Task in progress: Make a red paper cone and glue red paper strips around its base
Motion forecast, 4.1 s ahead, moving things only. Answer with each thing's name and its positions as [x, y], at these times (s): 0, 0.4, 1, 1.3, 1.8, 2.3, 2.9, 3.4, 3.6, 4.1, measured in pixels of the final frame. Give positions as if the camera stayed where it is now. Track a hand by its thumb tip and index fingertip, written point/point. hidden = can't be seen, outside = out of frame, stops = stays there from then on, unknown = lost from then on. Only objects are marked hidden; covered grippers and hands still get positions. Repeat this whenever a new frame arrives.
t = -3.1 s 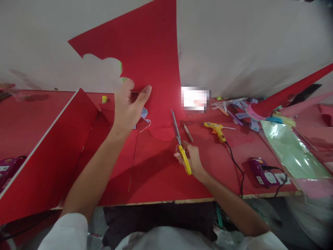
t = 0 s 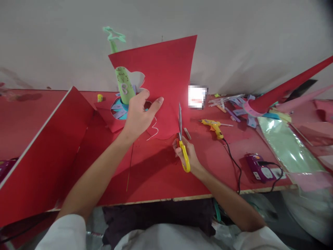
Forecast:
red paper sheet with scalloped cutout: [164, 83] [163, 84] [161, 85] [160, 85] [164, 90] [169, 101] [168, 100] [164, 99] [163, 99] [170, 111]
left hand: [165, 98]/[143, 106] [160, 98]/[142, 105] [160, 99]/[140, 105] [160, 99]/[140, 105] [165, 100]/[143, 107] [168, 108]/[152, 113] [167, 108]/[151, 112] [166, 101]/[145, 110] [165, 102]/[146, 112] [173, 111]/[157, 117]

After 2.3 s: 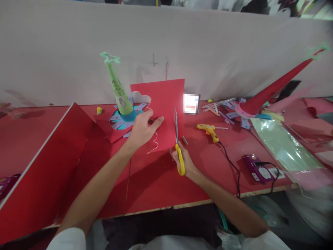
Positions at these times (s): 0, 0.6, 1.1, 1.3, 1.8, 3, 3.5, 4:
red paper sheet with scalloped cutout: [162, 111] [161, 110] [158, 109] [156, 109] [164, 119] [163, 119] [161, 126] [163, 137]
left hand: [162, 117]/[147, 122] [161, 117]/[146, 122] [159, 111]/[141, 120] [159, 112]/[141, 123] [166, 119]/[152, 126] [168, 119]/[150, 128] [163, 114]/[143, 124] [169, 123]/[152, 130]
right hand: [171, 148]/[170, 149] [171, 149]/[175, 154] [169, 150]/[176, 154] [169, 150]/[174, 154] [170, 149]/[174, 149] [171, 148]/[178, 153] [173, 153]/[173, 154] unknown

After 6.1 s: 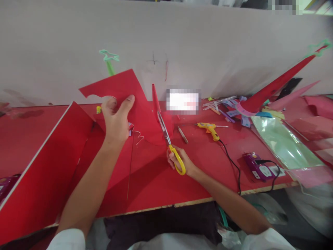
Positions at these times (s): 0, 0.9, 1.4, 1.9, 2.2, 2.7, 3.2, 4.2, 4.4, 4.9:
red paper sheet with scalloped cutout: [136, 108] [119, 101] [146, 119] [163, 135] [165, 134] [174, 126] [162, 112] stops
scissors with yellow and red handles: [170, 144] [167, 147] [183, 146] [184, 141] [187, 139] [197, 134] [194, 136] [197, 135] stops
left hand: [130, 94]/[114, 110] [113, 86]/[94, 102] [149, 102]/[133, 115] [171, 121]/[156, 129] [170, 120]/[153, 128] [177, 129]/[162, 131] [168, 119]/[150, 124] stops
right hand: [169, 153]/[169, 156] [179, 152]/[166, 168] [168, 155]/[173, 150] [170, 147]/[177, 142] [171, 145]/[180, 141] [178, 139]/[186, 139] [176, 143]/[183, 140] [178, 141]/[184, 140] stops

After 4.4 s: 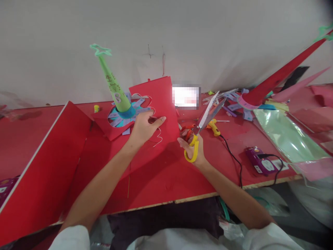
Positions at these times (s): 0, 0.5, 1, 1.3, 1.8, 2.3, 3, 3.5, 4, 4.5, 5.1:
red paper sheet with scalloped cutout: [160, 110] [160, 110] [159, 109] [158, 108] [91, 61] [106, 74] [128, 85] [142, 112] [133, 94] [126, 83] [127, 83]
scissors with yellow and red handles: [196, 131] [197, 131] [198, 130] [198, 131] [173, 141] stops
left hand: [167, 117]/[147, 121] [166, 118]/[148, 121] [166, 116]/[147, 121] [165, 115]/[146, 120] [128, 89]/[100, 105] [135, 92]/[108, 111] [147, 99]/[130, 114] [140, 103]/[135, 105] [144, 99]/[135, 112] [145, 99]/[124, 111] [142, 99]/[131, 109]
right hand: [177, 138]/[183, 136] [178, 138]/[183, 137] [178, 136]/[183, 139] [178, 137]/[184, 138] [171, 149]/[168, 151] [168, 157]/[168, 153] [165, 157]/[171, 152] [165, 155]/[174, 153] [165, 155]/[175, 154] [165, 154]/[178, 154] [165, 154]/[178, 154]

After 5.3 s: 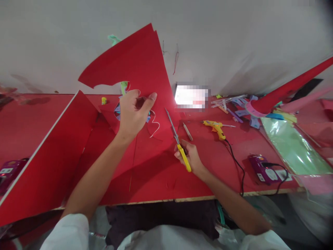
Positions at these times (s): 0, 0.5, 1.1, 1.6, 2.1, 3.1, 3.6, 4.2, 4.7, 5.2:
red paper sheet with scalloped cutout: [144, 78] [158, 89] [165, 108] [164, 91] [164, 91] [161, 88] [159, 89] [165, 96] [171, 105] [171, 105]
left hand: [157, 94]/[142, 104] [168, 101]/[150, 113] [174, 108]/[164, 105] [173, 107]/[157, 110] [172, 106]/[153, 109] [169, 105]/[150, 109] [166, 100]/[149, 110] [172, 104]/[153, 114] [172, 112]/[161, 119] [175, 113]/[161, 120]

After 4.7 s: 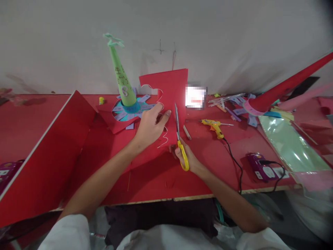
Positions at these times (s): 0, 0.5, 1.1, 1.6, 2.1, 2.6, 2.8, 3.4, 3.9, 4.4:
red paper sheet with scalloped cutout: [168, 104] [168, 105] [166, 104] [162, 102] [174, 115] [172, 116] [170, 119] [169, 121] [168, 121] [170, 130]
left hand: [170, 112]/[158, 119] [172, 113]/[159, 119] [173, 112]/[157, 119] [167, 104]/[158, 115] [173, 115]/[167, 121] [174, 111]/[165, 117] [173, 110]/[160, 118] [170, 110]/[160, 118] [169, 110]/[158, 119] [176, 119]/[169, 125]

